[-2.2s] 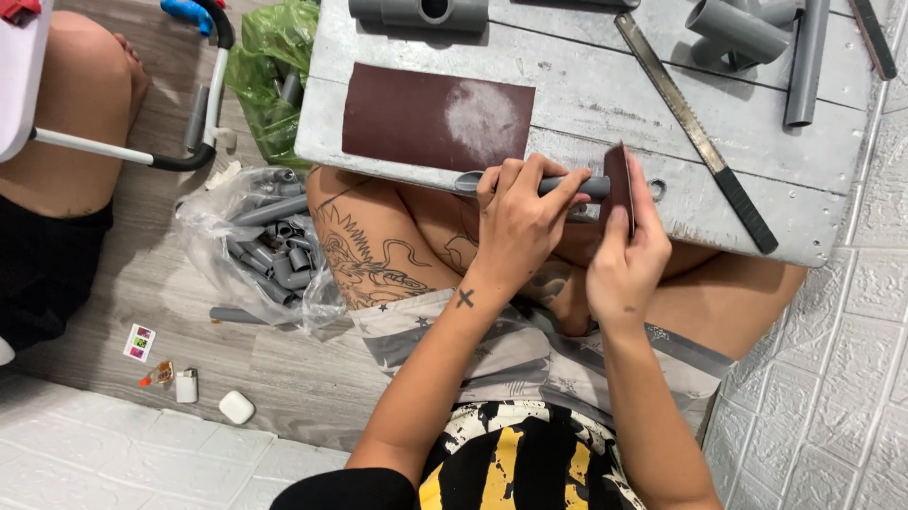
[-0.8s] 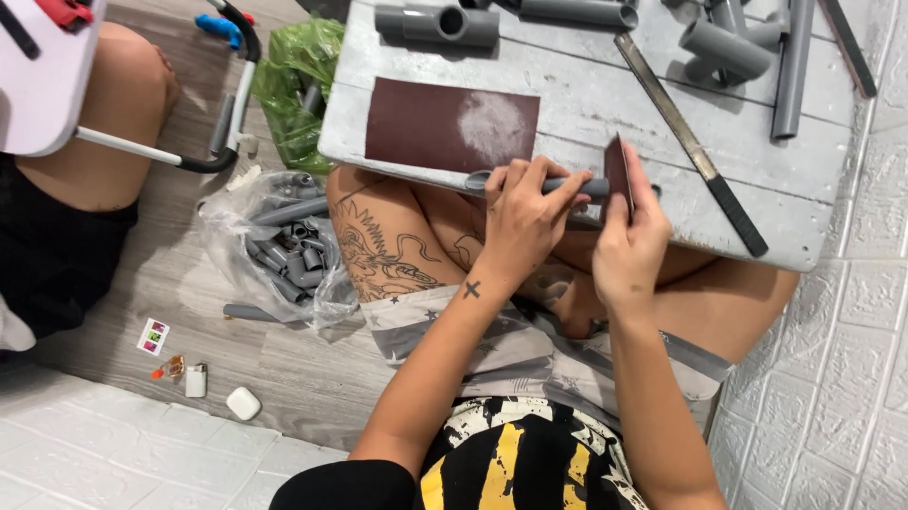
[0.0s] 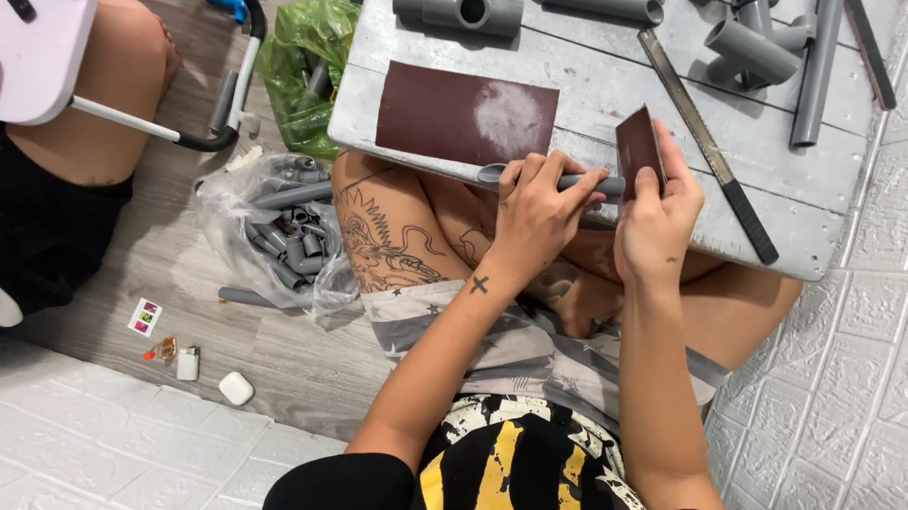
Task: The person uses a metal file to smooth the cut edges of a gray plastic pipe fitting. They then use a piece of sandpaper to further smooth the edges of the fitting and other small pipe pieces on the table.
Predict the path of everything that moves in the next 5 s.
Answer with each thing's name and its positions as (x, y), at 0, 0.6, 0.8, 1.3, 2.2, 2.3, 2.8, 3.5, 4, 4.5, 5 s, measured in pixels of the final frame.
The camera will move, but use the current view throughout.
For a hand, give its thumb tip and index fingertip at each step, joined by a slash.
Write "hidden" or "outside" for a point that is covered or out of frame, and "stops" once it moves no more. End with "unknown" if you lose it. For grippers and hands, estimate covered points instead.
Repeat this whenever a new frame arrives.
gray pipe with slanted end: (552, 181) (552, 181) (552, 179) (552, 180) (569, 181) (571, 181) (576, 181) (592, 208) (588, 221) (581, 218) (600, 214)
small maroon sandpaper piece: (640, 152) (642, 152) (639, 145) (649, 181) (647, 196) (650, 181) (712, 183) (667, 210) (663, 201) (655, 203) (687, 215)
left hand: (603, 188)/(601, 171) (604, 187)/(601, 171) (605, 187)/(600, 171) (606, 190)/(604, 170) (622, 190)/(626, 170) (622, 192)/(627, 172) (628, 189)/(634, 164) (645, 218)/(649, 193) (639, 230)/(644, 213) (636, 234)/(639, 211) (644, 223)/(651, 194)
right hand: (639, 172)/(655, 121) (639, 171)/(662, 115) (636, 171)/(659, 114) (649, 203)/(681, 149) (645, 219)/(664, 164) (647, 209)/(665, 152) (713, 210)/(737, 152) (666, 250)/(672, 205) (646, 252)/(665, 205) (641, 251)/(659, 207) (686, 247)/(693, 198)

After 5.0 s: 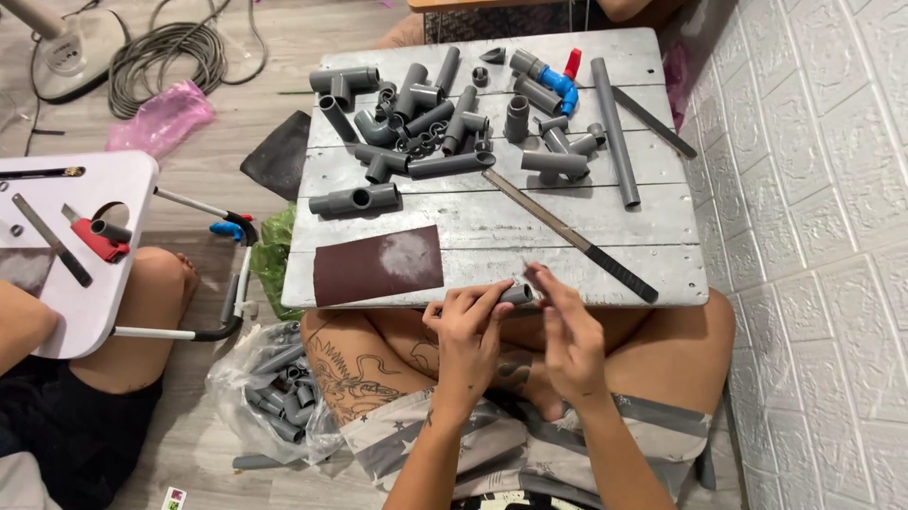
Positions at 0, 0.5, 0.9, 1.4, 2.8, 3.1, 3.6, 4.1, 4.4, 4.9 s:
gray pipe with slanted end: (480, 300) (475, 300) (474, 300) (470, 297) (468, 298) (466, 296) (467, 298) (470, 304) (448, 265) (487, 138)
small maroon sandpaper piece: (536, 283) (546, 278) (552, 287) (556, 296) (514, 285) (520, 286) (511, 288) (514, 287) (579, 263) (634, 242)
left hand: (510, 297)/(511, 275) (504, 296)/(510, 274) (501, 293)/(505, 272) (499, 290)/(499, 270) (507, 294)/(502, 273) (502, 292)/(497, 270) (504, 294)/(503, 272) (509, 301)/(507, 279) (488, 267)/(486, 248) (520, 146)/(517, 138)
right hand: (547, 306)/(535, 271) (561, 300)/(546, 266) (565, 306)/(560, 271) (559, 311)/(566, 273) (527, 315)/(517, 279) (534, 311)/(525, 275) (522, 317)/(512, 286) (532, 323)/(515, 296) (608, 286)/(589, 257) (660, 265)/(639, 238)

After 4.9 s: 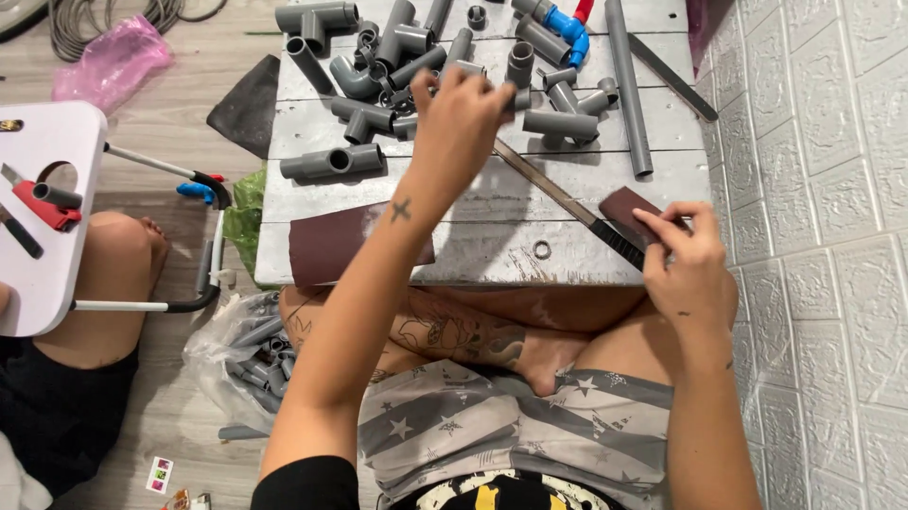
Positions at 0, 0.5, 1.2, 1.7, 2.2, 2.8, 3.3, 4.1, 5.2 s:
gray pipe with slanted end: (474, 98) (458, 76) (491, 97) stops
large maroon sandpaper sheet: (362, 241) (362, 241) (362, 241) (379, 228) (456, 235) (473, 238) stops
small gray plastic ring: (542, 249) (542, 249) (542, 249) (542, 249) (523, 234) (509, 240) (508, 241) (504, 242) (508, 249)
left hand: (511, 107)/(507, 97) (474, 82)/(471, 77) (453, 252)/(463, 215) (374, 256)/(353, 227) (445, 260)/(429, 230) (432, 269)/(449, 237) (496, 274)/(475, 230) stops
right hand: (660, 241)/(638, 211) (618, 247)/(639, 248) (457, 241)/(431, 180) (550, 245)/(543, 221) (526, 247)/(521, 225) (517, 252)/(512, 235) (512, 255)/(509, 229) (513, 254)/(508, 234) (518, 252)/(511, 245)

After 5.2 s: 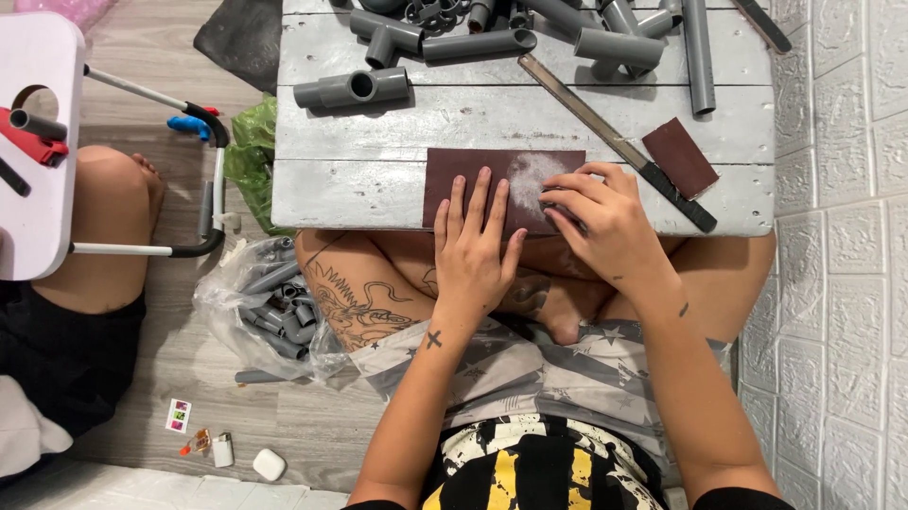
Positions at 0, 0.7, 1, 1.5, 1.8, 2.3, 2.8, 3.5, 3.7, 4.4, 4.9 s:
small gray plastic ring: (550, 203) (548, 201) (541, 199) (545, 193) (535, 198) (537, 190) (547, 200) (533, 182) (549, 182) (531, 180) (545, 208)
right hand: (550, 205)/(544, 197) (551, 205)/(541, 199) (543, 204)/(534, 201) (543, 198)/(541, 194) (537, 200)/(533, 197) (535, 191)/(533, 187) (547, 205)/(545, 200) (531, 183)/(531, 183) (547, 182)/(547, 181) (528, 180)/(527, 179) (543, 207)/(542, 206)

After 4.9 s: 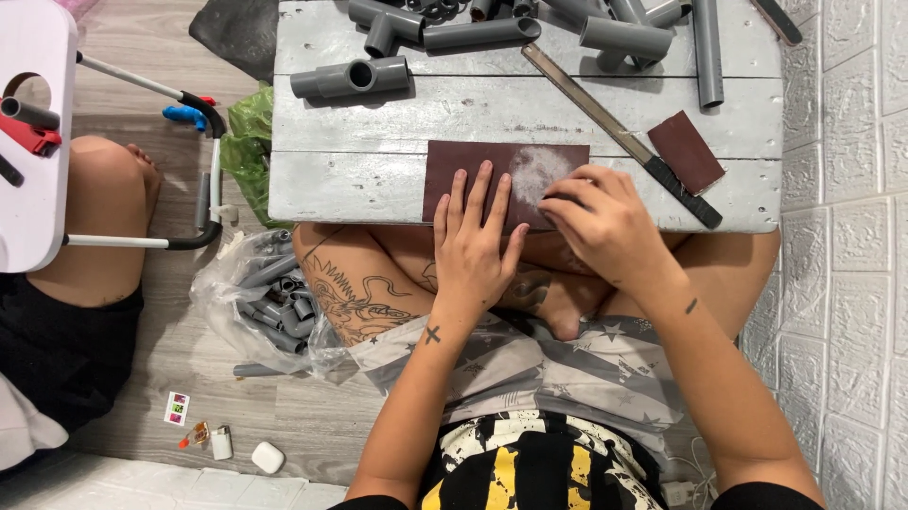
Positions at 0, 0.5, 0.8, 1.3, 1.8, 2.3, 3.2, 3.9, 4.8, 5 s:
small gray plastic ring: (549, 204) (554, 168) (553, 201) (548, 203) (532, 181) (530, 196) (547, 186) (559, 195) (554, 197) (539, 188)
right hand: (546, 202)/(545, 200) (549, 169)/(550, 167) (546, 203)/(549, 195) (552, 204)/(547, 200) (534, 178)/(531, 178) (531, 194)/(530, 194) (547, 187)/(544, 180) (567, 198)/(562, 186) (555, 195)/(549, 193) (541, 186)/(535, 187)

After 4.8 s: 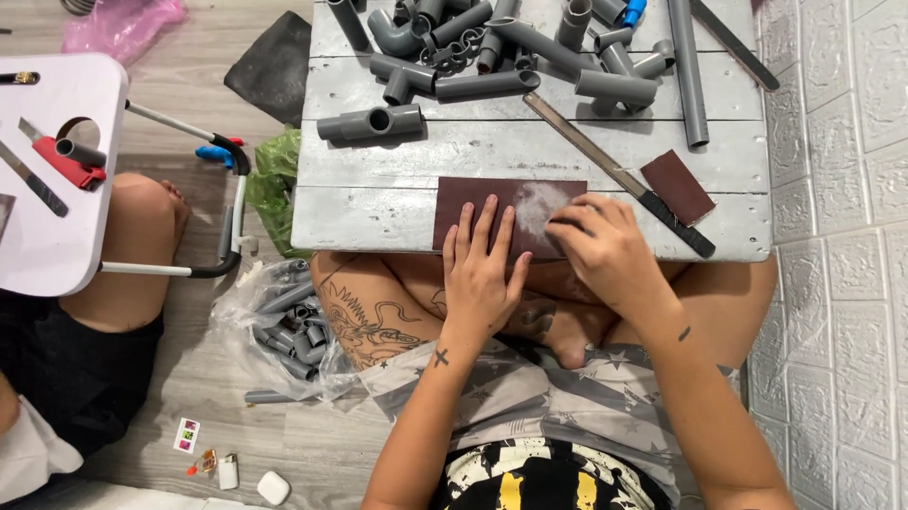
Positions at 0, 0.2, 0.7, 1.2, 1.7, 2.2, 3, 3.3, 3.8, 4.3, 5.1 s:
right hand: (555, 226)/(550, 225) (542, 219)/(537, 219) (540, 220)/(535, 219) (547, 224)/(544, 213) (558, 226)/(553, 226) (548, 232)/(541, 213) (540, 227)/(533, 223) (540, 228)/(537, 219) (541, 230)/(541, 197) (525, 223)/(548, 208) (536, 224)/(547, 202)

